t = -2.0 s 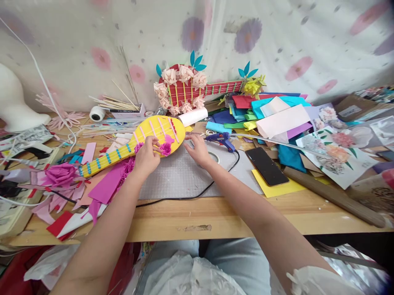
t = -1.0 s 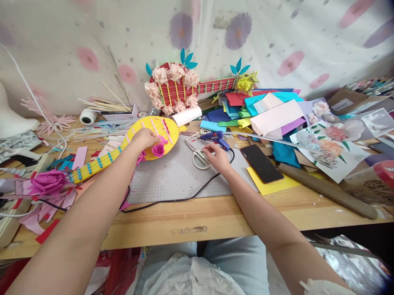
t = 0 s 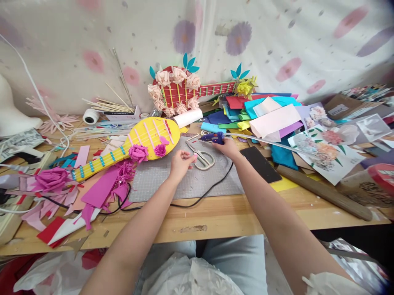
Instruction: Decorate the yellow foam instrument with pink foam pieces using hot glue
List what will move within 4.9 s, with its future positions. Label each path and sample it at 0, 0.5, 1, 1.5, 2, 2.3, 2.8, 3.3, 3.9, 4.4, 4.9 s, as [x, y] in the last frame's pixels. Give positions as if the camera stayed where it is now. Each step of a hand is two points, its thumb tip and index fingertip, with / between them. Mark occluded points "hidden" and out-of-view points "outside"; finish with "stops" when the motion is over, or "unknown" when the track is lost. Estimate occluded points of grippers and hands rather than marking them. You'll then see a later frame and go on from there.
blue hot glue gun: [215, 138] [210, 147] [207, 147] [207, 147] [208, 147] [217, 138] stops
small pink foam petal: [196, 155] [187, 156] [187, 157] [186, 157] [185, 156] [186, 153] [186, 151] [186, 148] [185, 149] [181, 150] [176, 151]
left hand: [197, 155]/[188, 154] [187, 154]/[180, 153] [186, 155]/[180, 154] [186, 154]/[180, 154] [187, 153]/[180, 154] [187, 152]/[180, 153] [185, 154]/[182, 153] [186, 151]/[184, 150] [185, 153]/[179, 152] [182, 150]/[174, 153] [166, 150]/[160, 131]
right hand: [211, 144]/[216, 144] [207, 153]/[213, 157] [203, 153]/[208, 155] [203, 154]/[208, 156] [206, 153]/[211, 156] [212, 143]/[216, 145] [217, 148]/[225, 145] [187, 150]/[188, 149] [186, 151]/[188, 149] [180, 151]/[184, 151] [176, 153]/[181, 145]

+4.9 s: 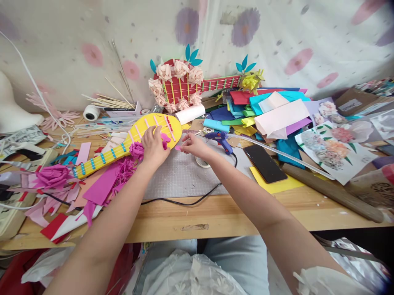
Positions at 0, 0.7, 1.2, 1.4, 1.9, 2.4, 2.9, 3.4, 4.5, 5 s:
small pink foam petal: [178, 148] [168, 142] [166, 142] [166, 142] hidden hidden hidden hidden hidden hidden
left hand: [167, 147]/[161, 127] [162, 146]/[155, 128] [162, 145]/[155, 128] [162, 145]/[155, 128] [162, 145]/[156, 129] [161, 145]/[155, 129] [161, 145]/[155, 129] [157, 141]/[153, 127] [155, 136]/[155, 130] [161, 139]/[158, 132]
right hand: [177, 150]/[183, 142] [169, 151]/[169, 140] [168, 147]/[168, 140] [167, 147]/[167, 140] [166, 146]/[169, 140] [167, 146]/[170, 140] [167, 147]/[170, 141] [171, 146]/[174, 143] [167, 137]/[166, 138] [203, 146]/[203, 147]

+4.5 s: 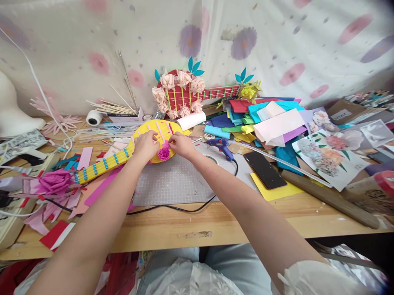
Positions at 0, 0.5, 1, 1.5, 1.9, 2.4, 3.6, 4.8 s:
blue hot glue gun: [220, 144] [220, 144] [220, 144] [223, 151] [216, 157] [215, 157] [220, 145] [222, 146]
small pink foam petal: hidden hidden [177, 134] [191, 162] [192, 162] [192, 162] [193, 161] [187, 146]
left hand: [158, 142]/[159, 136] [164, 146]/[161, 139] [178, 137]/[175, 133] [193, 160]/[187, 157] [192, 160]/[186, 156] [191, 160]/[185, 156] [196, 161]/[191, 155] [188, 148]/[182, 147]
right hand: [170, 143]/[169, 144] [205, 152]/[205, 153] [218, 152]/[224, 149] [217, 157]/[219, 160] [210, 163]/[210, 161] [210, 163]/[210, 162] [214, 149]/[220, 151] [188, 148]/[190, 151]

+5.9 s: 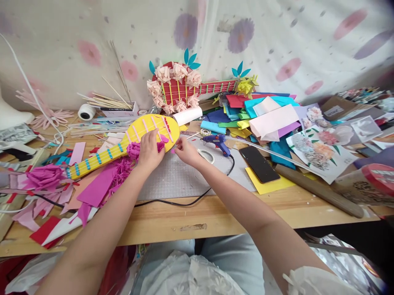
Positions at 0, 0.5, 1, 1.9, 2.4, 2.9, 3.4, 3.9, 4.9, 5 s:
small pink foam petal: [174, 150] [166, 148] [164, 146] hidden hidden hidden hidden hidden hidden hidden
small pink foam petal: hidden hidden hidden hidden hidden hidden hidden [166, 139] [190, 157] [187, 154]
left hand: [163, 148]/[160, 129] [161, 147]/[157, 130] [161, 147]/[157, 130] [165, 151]/[162, 130] [162, 151]/[163, 131] [142, 138]/[138, 129] [140, 131]/[140, 129] [166, 143]/[164, 138] [190, 155]/[185, 153] [188, 154]/[183, 153]
right hand: [175, 150]/[176, 145] [168, 151]/[169, 146] [165, 148]/[169, 145] [168, 144]/[170, 144] [169, 144]/[171, 143] [167, 140]/[166, 140] [167, 139]/[167, 140] [176, 136]/[175, 138] [210, 150]/[210, 153] [218, 145]/[222, 152]

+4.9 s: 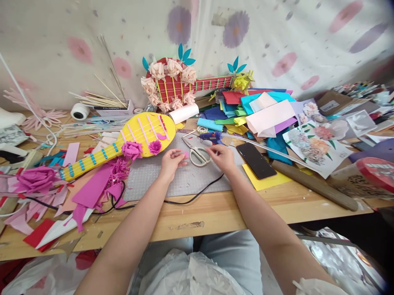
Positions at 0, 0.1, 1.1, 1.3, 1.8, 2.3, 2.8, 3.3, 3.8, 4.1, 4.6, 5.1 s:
blue hot glue gun: [213, 137] [212, 137] [203, 147] [203, 147] [202, 147] [202, 146] [202, 147] [208, 137] [213, 128] [212, 127] [215, 146] [215, 146]
small pink foam petal: [187, 155] [183, 152] [180, 154] [180, 155] [180, 154] [180, 154] [179, 155] [179, 153] [179, 153] stops
white-handled scissors: [197, 154] [197, 154] [197, 154] [197, 154] [197, 154] [197, 154] [197, 154] [197, 154] [196, 140] [196, 136] stops
right hand: [206, 148]/[206, 151] [215, 143]/[218, 149] [201, 153]/[205, 156] [200, 153]/[204, 155] [200, 153]/[202, 155] [200, 152]/[204, 155] [199, 153]/[201, 155] [205, 140]/[203, 146] [210, 128]/[207, 131] [209, 126]/[206, 128] [213, 151]/[215, 151] [218, 152]/[227, 152]

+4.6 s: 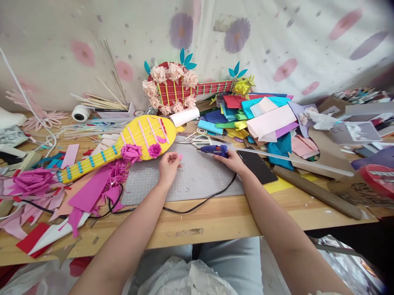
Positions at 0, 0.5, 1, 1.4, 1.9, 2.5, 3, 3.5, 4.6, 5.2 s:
small pink foam petal: [180, 156] [182, 158] [178, 157] [176, 147] [166, 157] [161, 154] hidden hidden hidden hidden
left hand: [183, 156]/[178, 155] [185, 156]/[176, 156] [179, 153]/[172, 156] [176, 154]/[170, 152] [159, 154]/[156, 134] [156, 151]/[150, 131] [156, 151]/[151, 132] [159, 156]/[156, 134] [166, 167]/[175, 161] [175, 161]/[176, 164]
right hand: [214, 156]/[216, 155] [218, 156]/[228, 157] [178, 154]/[179, 154] [176, 148]/[178, 149] [163, 157]/[173, 152] [159, 157]/[164, 153] [159, 154]/[168, 149] [164, 151]/[164, 150] [170, 139]/[170, 140] [165, 139]/[165, 141]

